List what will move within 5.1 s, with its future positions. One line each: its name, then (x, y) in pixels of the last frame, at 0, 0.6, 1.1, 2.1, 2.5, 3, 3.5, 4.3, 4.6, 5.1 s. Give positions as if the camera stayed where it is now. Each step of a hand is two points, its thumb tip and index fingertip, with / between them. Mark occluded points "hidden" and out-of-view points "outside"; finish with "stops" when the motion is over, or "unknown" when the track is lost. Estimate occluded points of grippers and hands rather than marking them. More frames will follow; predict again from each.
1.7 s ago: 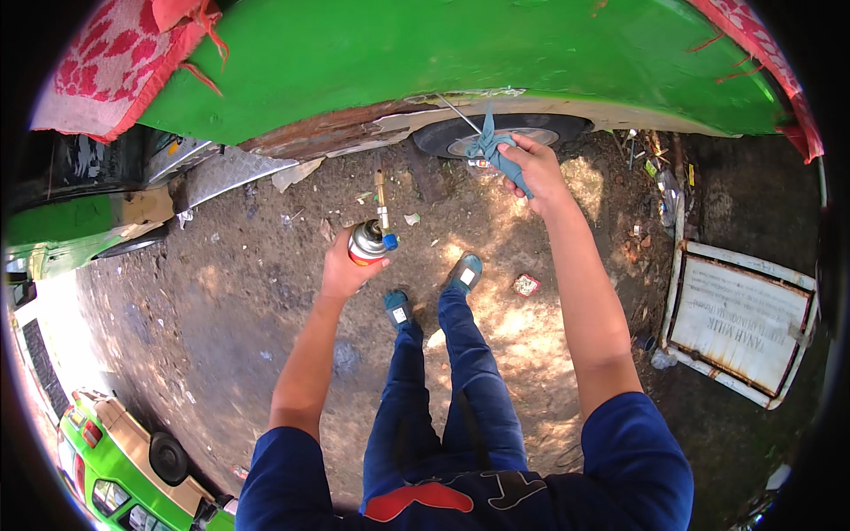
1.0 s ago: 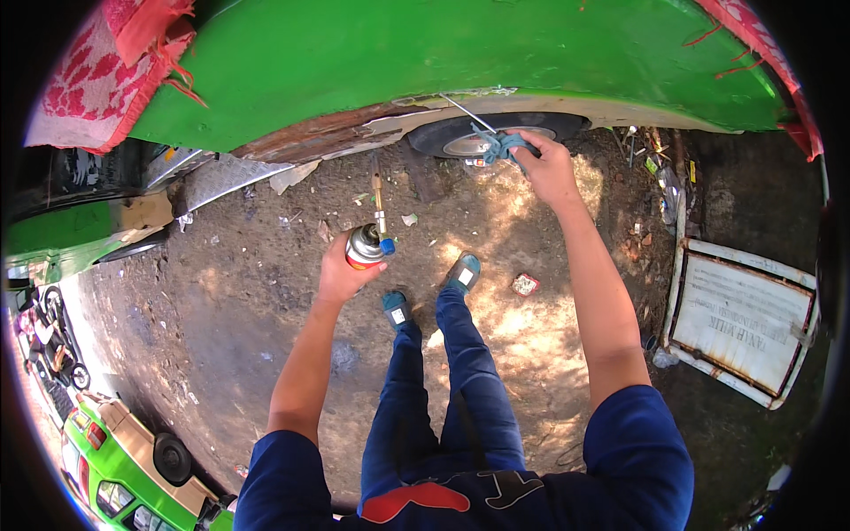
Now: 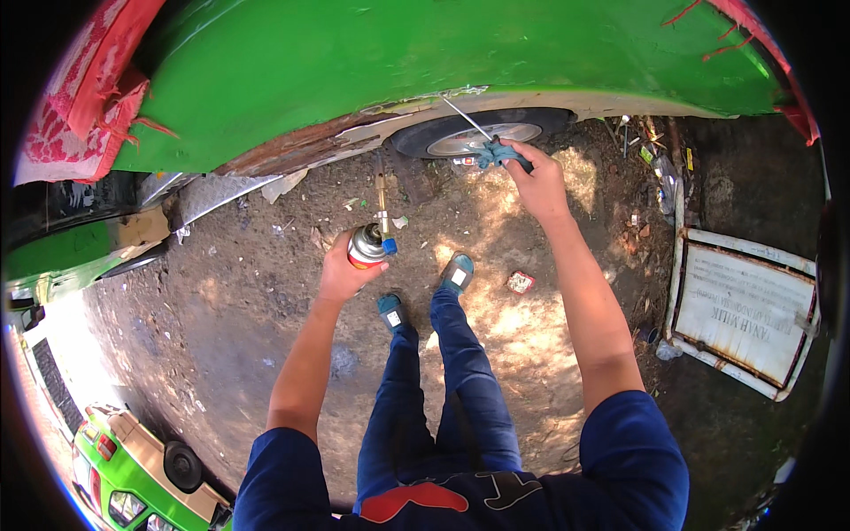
butane canister with torch head: (368, 246) (370, 241) (369, 239) (380, 226) (376, 233) (380, 234) (367, 244) (348, 254) stops
metal scraper wrapped in blue rag: (495, 149) (499, 146) (490, 145) (466, 141) (467, 147) (476, 148) (433, 155) (436, 161) (406, 166) (460, 154)
left hand: (386, 266)/(364, 231) (388, 262)/(365, 227) (386, 260)/(365, 224) (395, 248)/(375, 216) (392, 254)/(370, 220) (394, 255)/(373, 220) (384, 265)/(364, 233) (363, 273)/(339, 240) (355, 278)/(329, 245) (360, 277)/(336, 243)
right hand: (507, 160)/(504, 140) (510, 153)/(509, 143) (502, 151)/(509, 140) (473, 142)/(475, 135) (476, 155)/(475, 143) (485, 153)/(480, 141) (449, 158)/(444, 144) (442, 171)/(445, 154) (416, 172)/(419, 155) (474, 160)/(470, 146)

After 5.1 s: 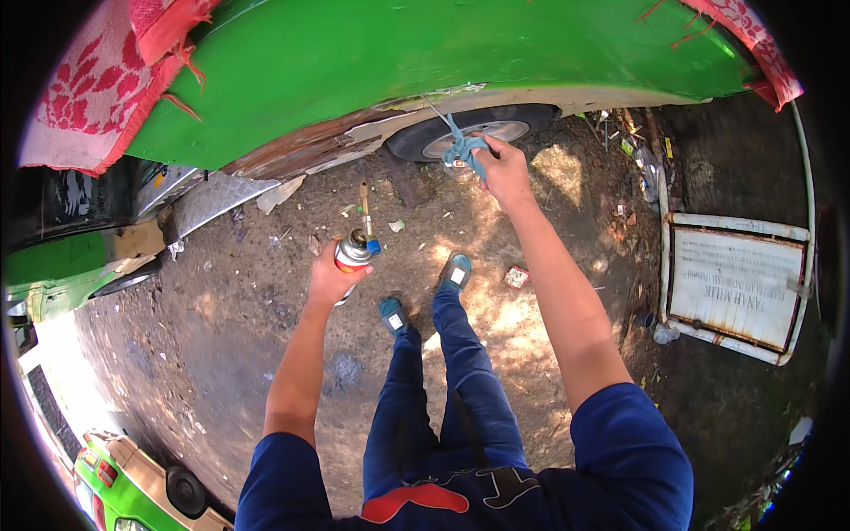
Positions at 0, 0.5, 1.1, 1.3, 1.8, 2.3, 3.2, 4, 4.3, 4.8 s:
butane canister with torch head: (353, 252) (373, 239) (439, 214) (454, 201) (462, 180) (457, 173) (456, 166) (456, 171) (460, 169) (471, 166)
metal scraper wrapped in blue rag: (462, 146) (517, 142) (564, 165) (575, 182) (581, 196) (579, 219) (580, 226) (581, 224) stops
left hand: (370, 271)/(344, 240) (389, 260)/(367, 227) (455, 233)/(429, 201) (472, 221)/(446, 191) (483, 197)/(455, 172) (474, 192)/(450, 168) (472, 186)/(450, 164) (472, 190)/(449, 167) (476, 189)/(453, 163) (487, 186)/(465, 159)
right hand: (476, 150)/(471, 139) (522, 148)/(519, 139) (573, 171)/(567, 162) (585, 187)/(579, 177) (589, 202)/(583, 191) (587, 224)/(582, 213) (588, 232)/(584, 221) (590, 229)/(587, 218) stops

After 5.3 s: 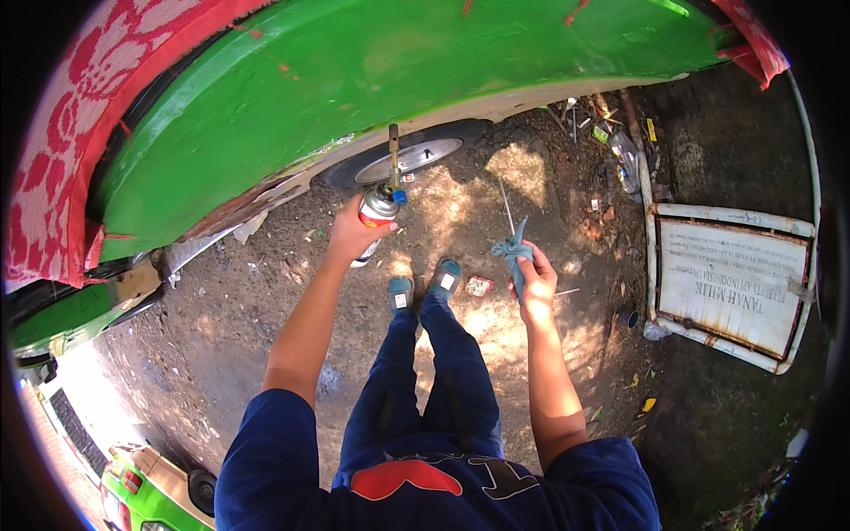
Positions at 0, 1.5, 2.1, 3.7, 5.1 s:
butane canister with torch head: (380, 207) (384, 214) (390, 217) (402, 213) (405, 208)
metal scraper wrapped in blue rag: (513, 248) (526, 261) (507, 227) (492, 227) (499, 223)
left hand: (395, 227)/(374, 201) (398, 232)/(378, 209) (409, 233)/(386, 215) (421, 230)/(398, 210) (425, 224)/(401, 203)
right hand: (521, 255)/(521, 241) (533, 267)/(533, 253) (510, 237)/(512, 219) (491, 240)/(496, 221) (498, 235)/(503, 216)

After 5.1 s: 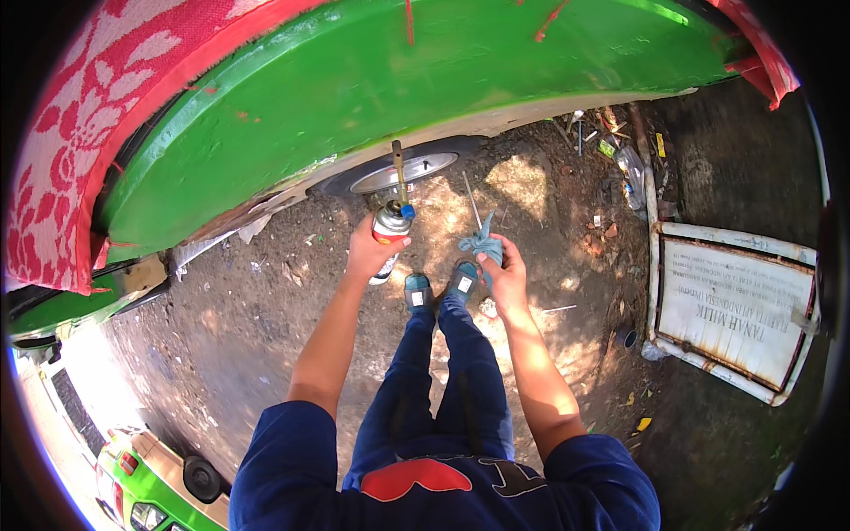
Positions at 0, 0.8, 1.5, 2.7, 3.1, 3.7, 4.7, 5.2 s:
butane canister with torch head: (390, 224) (406, 217) (405, 218) (408, 220) (404, 218) (368, 238) (381, 228) (393, 224)
left hand: (409, 242)/(388, 219) (424, 235)/(404, 210) (421, 238)/(401, 213) (424, 238)/(405, 215) (421, 236)/(401, 213) (386, 251)/(365, 234) (399, 243)/(380, 227) (409, 239)/(389, 224)
right hand: (480, 256)/(487, 236) (494, 255)/(503, 237) (491, 255)/(500, 236) (494, 259)/(503, 241) (496, 258)/(505, 239) (476, 253)/(482, 234) (479, 253)/(487, 232) (486, 251)/(494, 231)

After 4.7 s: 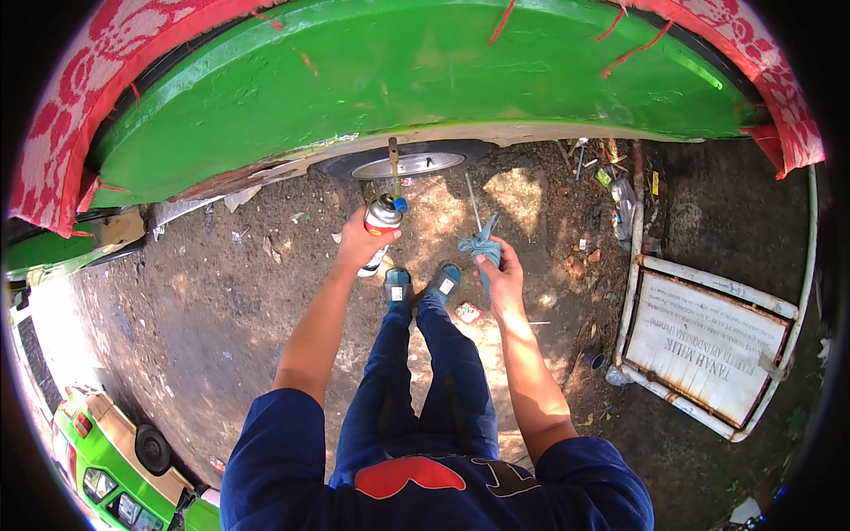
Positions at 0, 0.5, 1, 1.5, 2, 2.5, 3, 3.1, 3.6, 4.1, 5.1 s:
butane canister with torch head: (382, 216) (396, 214) (391, 215) (388, 218) (412, 213) (424, 207) (425, 212) (427, 211) (436, 209) (445, 208) (465, 204)
metal scraper wrapped in blue rag: (481, 244) (488, 243) (486, 245) (480, 243) (499, 245) (512, 242) (520, 229) (520, 229) (522, 229) (527, 233) (551, 228)
left hand: (399, 234)/(381, 215) (409, 232)/(391, 213) (405, 234)/(387, 211) (402, 237)/(384, 214) (425, 234)/(409, 207) (438, 228)/(422, 200) (440, 233)/(420, 206) unknown
right hand: (479, 256)/(488, 238) (486, 256)/(495, 237) (482, 257)/(493, 239) (478, 255)/(488, 237) (496, 257)/(505, 241) (509, 254)/(518, 238) (518, 242)/(526, 224) (517, 242)/(525, 225) (520, 241)/(526, 226) (524, 245)/(532, 229) (547, 238)/(554, 224)

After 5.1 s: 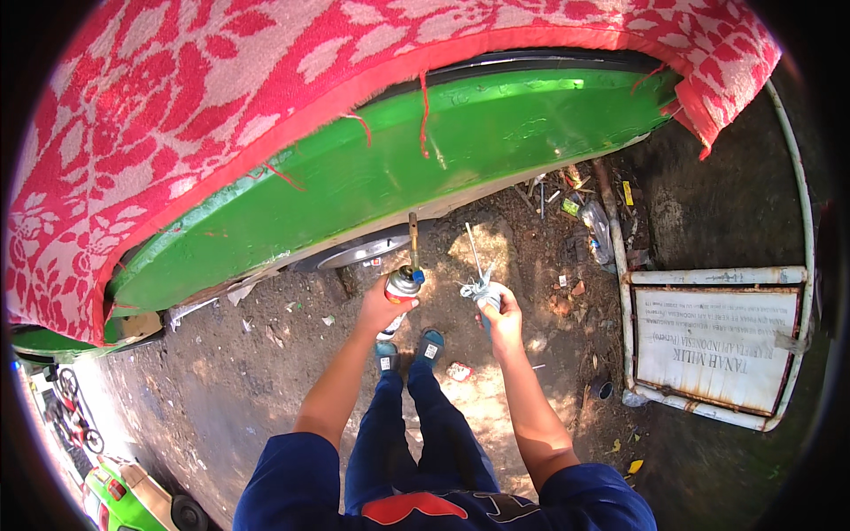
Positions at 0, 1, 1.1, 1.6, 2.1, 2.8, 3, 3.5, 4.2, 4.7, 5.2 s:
butane canister with torch head: (402, 284) (403, 285) (400, 286) (383, 293) (355, 308) (303, 327) (300, 324) (298, 322) (304, 320) (310, 317) (315, 315)
metal scraper wrapped in blue rag: (483, 289) (478, 292) (475, 294) (462, 299) (442, 301) (375, 312) (370, 313) (374, 316) (378, 320) (383, 321) (389, 320)
left hand: (416, 303)/(399, 277) (416, 302)/(400, 277) (414, 303)/(397, 279) (398, 309)/(379, 285) (371, 323)/(353, 305) (316, 340)/(302, 324) (314, 337)/(300, 323) (311, 334)/(296, 320) (317, 333)/(303, 319) (322, 330)/(308, 313) (328, 329)/(313, 311)
right hand: (479, 301)/(487, 284) (476, 304)/(483, 290) (473, 307)/(481, 290) (461, 311)/(468, 294) (439, 314)/(447, 295) (372, 326)/(382, 307) (367, 327)/(377, 308) unknown

